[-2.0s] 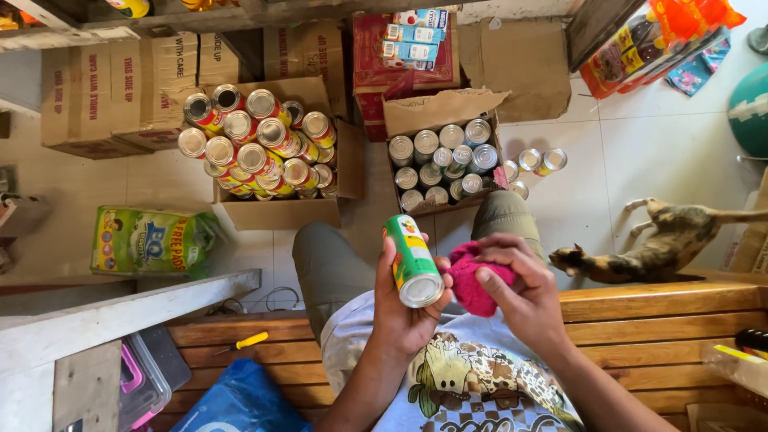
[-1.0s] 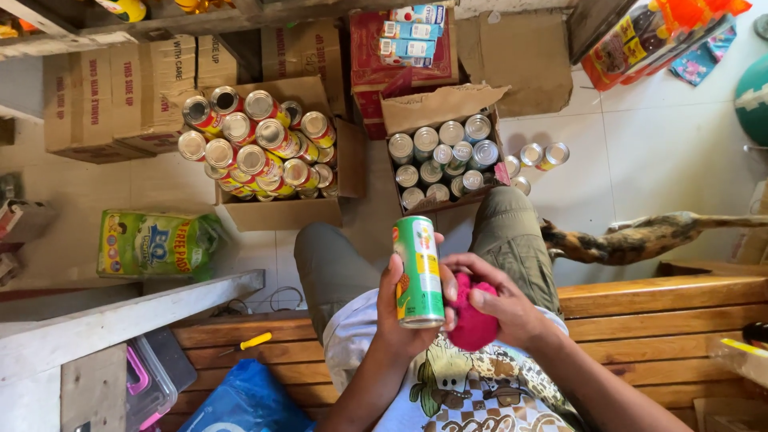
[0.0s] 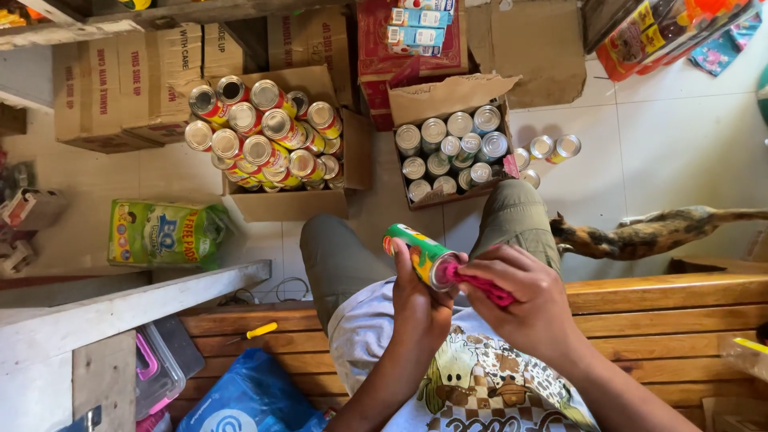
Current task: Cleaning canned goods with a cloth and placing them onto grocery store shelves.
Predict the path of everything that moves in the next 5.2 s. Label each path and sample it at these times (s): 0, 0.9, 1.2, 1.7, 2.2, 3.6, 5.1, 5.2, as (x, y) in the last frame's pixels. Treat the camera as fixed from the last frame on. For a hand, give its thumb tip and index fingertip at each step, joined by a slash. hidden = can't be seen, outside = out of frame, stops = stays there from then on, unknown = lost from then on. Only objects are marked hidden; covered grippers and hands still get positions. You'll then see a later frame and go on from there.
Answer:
pink cloth: (480, 284) (484, 280) (489, 272) (485, 282) (480, 289) (480, 288) (496, 284) (491, 280)
left hand: (393, 246)/(432, 243) (411, 241)/(428, 252) (415, 241)/(432, 253) (412, 243)/(430, 254) (413, 249)/(436, 253) (419, 243)/(441, 256) (404, 242)/(432, 251) (405, 244)/(431, 252)
right hand: (466, 292)/(460, 271) (471, 274)/(468, 267) (470, 265)/(464, 258) (474, 275)/(470, 268) (468, 287)/(463, 273) (461, 281)/(462, 278) (478, 278)/(467, 271) (479, 287)/(470, 271)

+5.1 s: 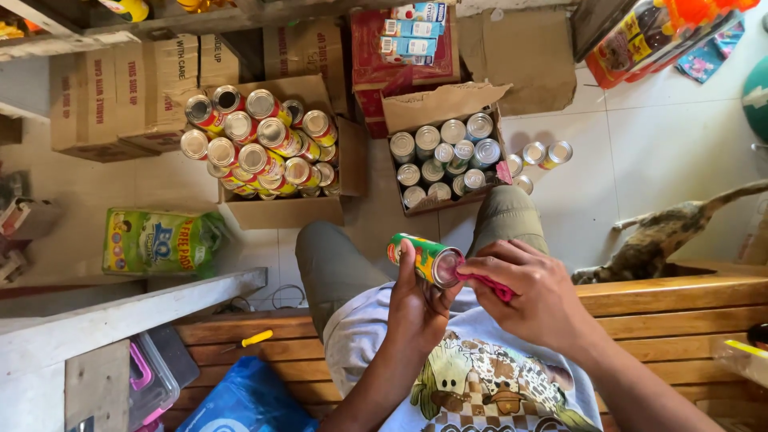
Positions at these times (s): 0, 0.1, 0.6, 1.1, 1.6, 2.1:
green juice can: (425, 259) (425, 259) (424, 258) (424, 258) (429, 259) (440, 254)
pink cloth: (490, 284) (485, 280) (481, 285) (481, 289) (484, 284) (528, 243)
right hand: (472, 279)/(461, 272) (473, 287)/(464, 272) (467, 288)/(471, 281) (468, 284)/(472, 282) (472, 278)/(471, 277) (510, 252)/(514, 241)

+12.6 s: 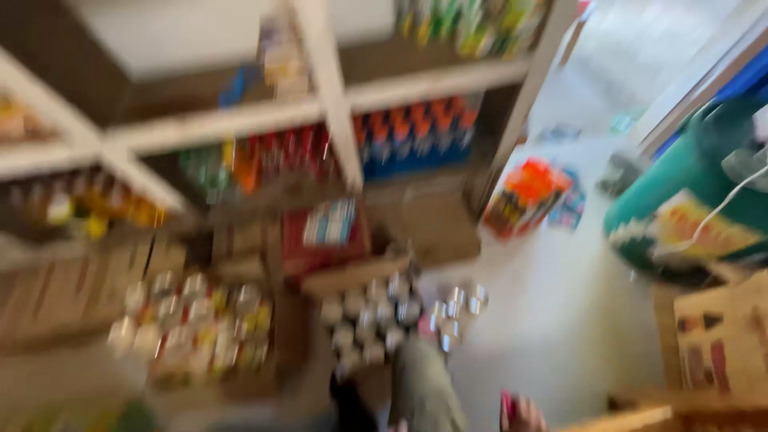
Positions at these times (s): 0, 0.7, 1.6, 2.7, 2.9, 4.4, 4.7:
pink cloth: (508, 408) (519, 376) (426, 308) (400, 390) (429, 389) hidden hidden
green juice can: hidden hidden hidden (377, 398) (397, 398) hidden hidden
right hand: (499, 391)/(508, 394) (514, 377)/(526, 376) (430, 316)/(423, 313) (379, 419)/(389, 377) (405, 413)/(412, 381) unknown

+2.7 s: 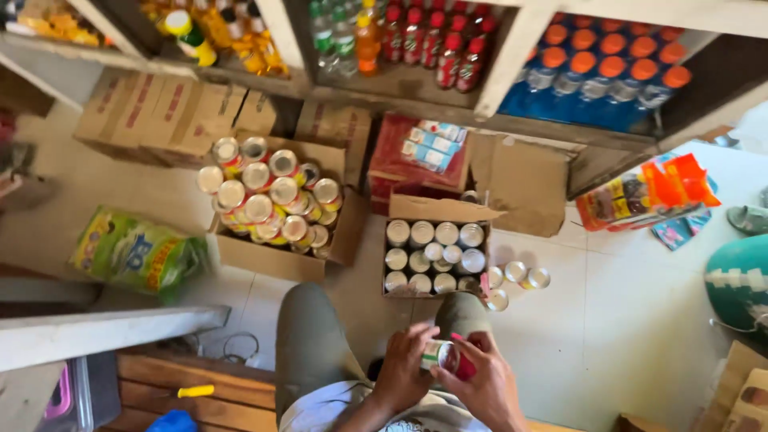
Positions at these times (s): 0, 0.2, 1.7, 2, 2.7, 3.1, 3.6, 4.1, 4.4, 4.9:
pink cloth: (463, 360) (499, 376) hidden hidden (324, 383) (433, 400) (507, 363) (509, 352) (496, 342) (477, 359)
green juice can: (438, 355) (464, 369) hidden hidden hidden (404, 377) (465, 330) (474, 323) (461, 330) (450, 321)
left hand: (440, 372)/(435, 331) (475, 388)/(463, 350) unknown
right hand: (434, 375)/(455, 342) (468, 386)/(481, 359) unknown

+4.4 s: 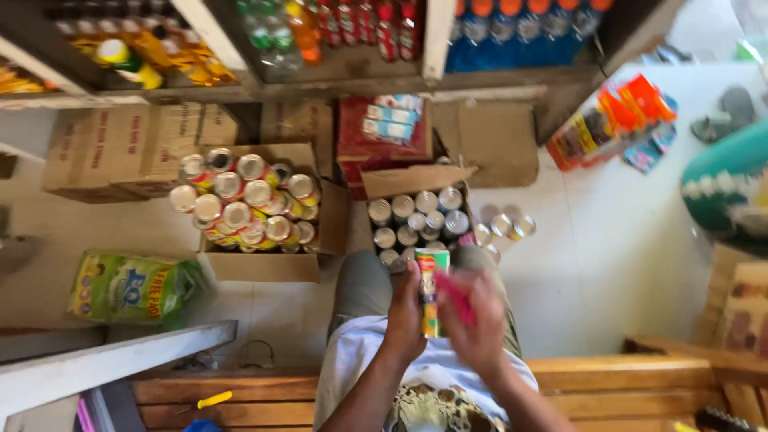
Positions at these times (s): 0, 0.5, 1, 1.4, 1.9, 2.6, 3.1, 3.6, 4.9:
pink cloth: (455, 296) (442, 316) (448, 311) (467, 268) (468, 270) (440, 338) (440, 332) (439, 323) (458, 286)
green juice can: (432, 292) (419, 286) (422, 295) (437, 304) (443, 312) (426, 304) (421, 297) (419, 298) (431, 306)
left hand: (411, 265)/(439, 270) (394, 265)/(421, 268) (395, 269)/(422, 269) (408, 275)/(437, 282) (427, 286)/(448, 285) (401, 277)/(424, 267) (407, 277)/(425, 270) (398, 276)/(417, 270) (413, 284)/(439, 281)
right hand: (442, 293)/(445, 269) (428, 314)/(429, 293) (434, 310)/(441, 287) (452, 272)/(463, 257) (455, 276)/(465, 264) (426, 332)/(437, 316) (428, 325)/(435, 303) (430, 315)/(435, 296) (444, 288)/(449, 275)

